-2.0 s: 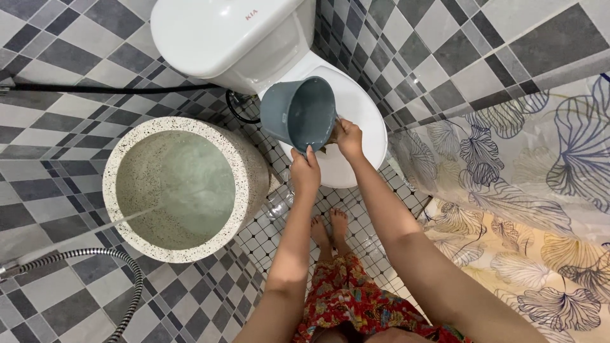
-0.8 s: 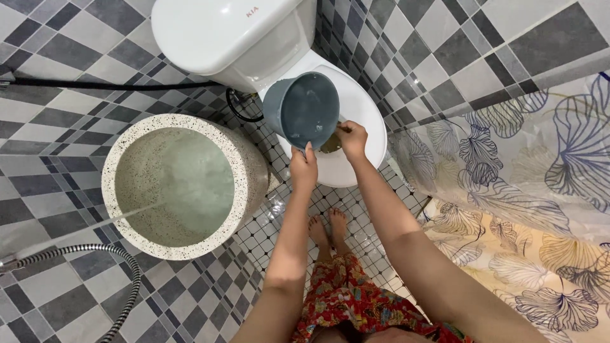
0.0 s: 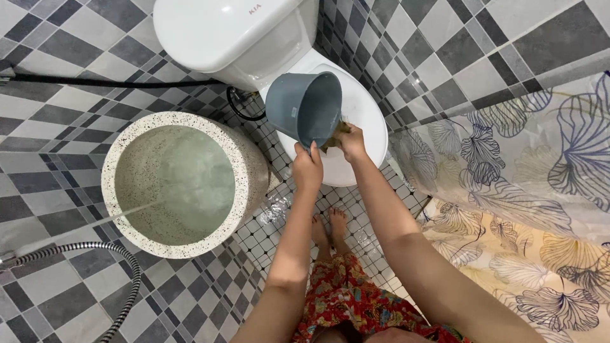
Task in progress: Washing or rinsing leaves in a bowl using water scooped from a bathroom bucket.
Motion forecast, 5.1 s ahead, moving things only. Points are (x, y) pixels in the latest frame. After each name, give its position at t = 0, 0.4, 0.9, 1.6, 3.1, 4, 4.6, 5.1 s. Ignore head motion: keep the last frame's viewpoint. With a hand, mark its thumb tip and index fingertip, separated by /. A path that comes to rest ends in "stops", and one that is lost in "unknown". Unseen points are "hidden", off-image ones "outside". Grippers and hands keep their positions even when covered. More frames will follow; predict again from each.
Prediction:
gray-blue plastic water dipper: (305, 110) (296, 111) (297, 113) (291, 114) (291, 113) (294, 112) (299, 112) (293, 111)
broad green leaf: (337, 133) (339, 129) (336, 130) (335, 123) (336, 109) (332, 124) (331, 129) (328, 132)
left hand: (315, 143)/(301, 144) (306, 143)/(303, 145) (307, 147)/(290, 148) (303, 146)/(292, 147) (307, 147)/(294, 150) (306, 145)/(296, 143) (312, 149)/(299, 153) (306, 147)/(302, 150)
right hand: (332, 130)/(333, 121) (335, 131)/(340, 119) (346, 117)/(339, 114) (339, 113)/(332, 119) (322, 129)/(323, 122) (332, 131)/(328, 115) (329, 127)/(328, 122) (327, 128)/(327, 124)

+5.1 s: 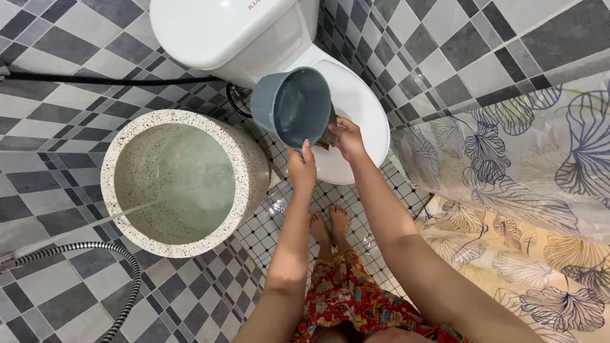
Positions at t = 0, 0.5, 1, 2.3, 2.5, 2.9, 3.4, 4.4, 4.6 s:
gray-blue plastic water dipper: (295, 108) (296, 106) (293, 107) (275, 109) (272, 116) (276, 118) (276, 123) (272, 128) (272, 129)
broad green leaf: (330, 129) (330, 126) (327, 131) (331, 126) (336, 125) (347, 135) (343, 140) (347, 145) (347, 145)
left hand: (308, 143)/(304, 147) (311, 145)/(295, 147) (306, 139)/(297, 137) (296, 141)/(295, 148) (290, 145)/(290, 149) (292, 147)/(294, 157) (291, 151)/(294, 159) (287, 155)/(293, 166) (286, 156)/(290, 160)
right hand: (329, 124)/(329, 121) (323, 130)/(326, 117) (329, 121)/(324, 123) (337, 121)/(341, 121) (345, 122)/(355, 128) (352, 136)/(361, 132) (348, 144)/(361, 142) (316, 147)/(319, 140) (317, 144)/(318, 139)

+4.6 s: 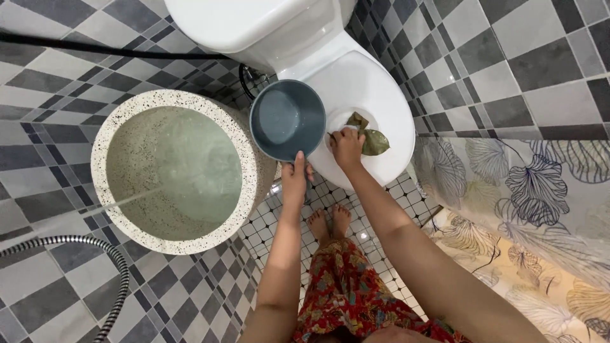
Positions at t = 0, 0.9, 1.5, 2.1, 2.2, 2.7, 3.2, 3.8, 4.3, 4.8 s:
gray-blue plastic water dipper: (288, 121) (271, 129) (211, 209) (164, 252) (150, 245) (93, 231) (88, 231) stops
narrow folded olive-brown leaf: (333, 137) (344, 152) (304, 243) (234, 323) (229, 324) (240, 308) (252, 295) (257, 292) (254, 284) (259, 281)
left hand: (300, 152)/(303, 157) (284, 161)/(289, 171) (231, 235)/(244, 238) (197, 268)/(206, 269) (183, 262)/(194, 263) (132, 240)/(151, 234) (127, 240)/(146, 233) stops
right hand: (331, 139)/(333, 134) (357, 137)/(356, 139) (319, 205)/(317, 204) (249, 266)/(250, 265) (245, 268)/(246, 267) (257, 253)/(258, 252) (269, 244)/(270, 244) (277, 241)/(279, 240) (274, 236)/(275, 235) (278, 233)/(280, 233)

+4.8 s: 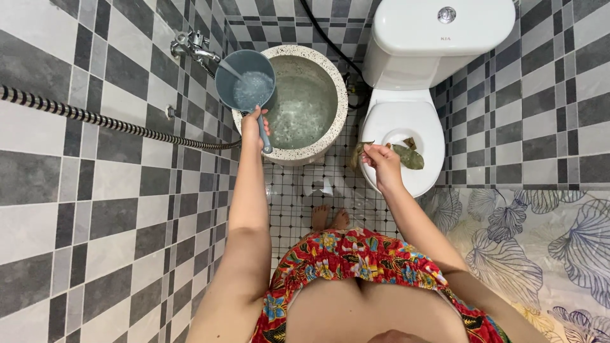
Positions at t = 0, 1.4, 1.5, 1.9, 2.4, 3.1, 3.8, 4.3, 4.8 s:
gray-blue plastic water dipper: (245, 82) (244, 82) (244, 82) (244, 81) (247, 84) (247, 88) (247, 89) (299, 83) (381, 106)
narrow folded olive-brown leaf: (357, 153) (361, 153) (361, 153) (361, 152) (362, 153) (364, 151) (369, 150) (394, 153) (423, 155)
left hand: (257, 104)/(267, 109) (255, 104)/(264, 110) (255, 102)/(264, 109) (256, 105)/(264, 112) (258, 106)/(266, 112) (257, 107)/(266, 114) (259, 107)/(268, 114) (300, 111)/(301, 117) (369, 135)/(364, 138)
right hand: (367, 146)/(365, 148) (373, 146)/(371, 149) (371, 146)/(369, 148) (371, 146)/(369, 148) (374, 147)/(371, 150) (375, 145)/(372, 147) (380, 143)/(376, 146) (405, 146)/(402, 149) (433, 148)/(429, 149)

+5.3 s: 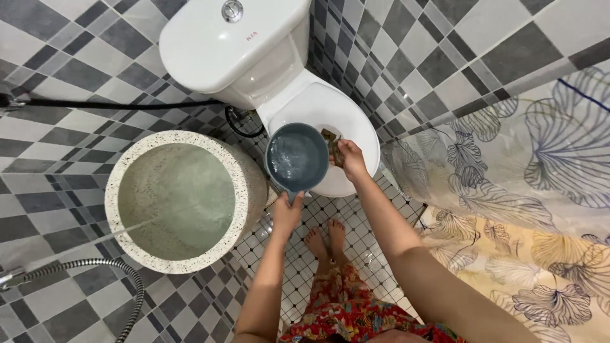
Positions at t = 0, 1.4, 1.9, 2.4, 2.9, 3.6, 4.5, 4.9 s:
gray-blue plastic water dipper: (296, 158) (292, 144) (297, 144) (293, 142) (296, 138) (293, 139) (290, 139) (295, 136)
left hand: (303, 193)/(300, 197) (304, 178)/(297, 181) (308, 178)/(298, 179) (306, 177)/(295, 175) (307, 175)/(299, 174) (305, 176)/(294, 171) (306, 176)/(296, 172) (306, 172)/(299, 170)
right hand: (340, 140)/(336, 142) (324, 144)/(326, 145) (329, 139)/(322, 144) (324, 142)/(321, 144) (326, 147)/(324, 142) (322, 145)/(322, 149) (320, 145)/(317, 140) (322, 141)/(319, 146)

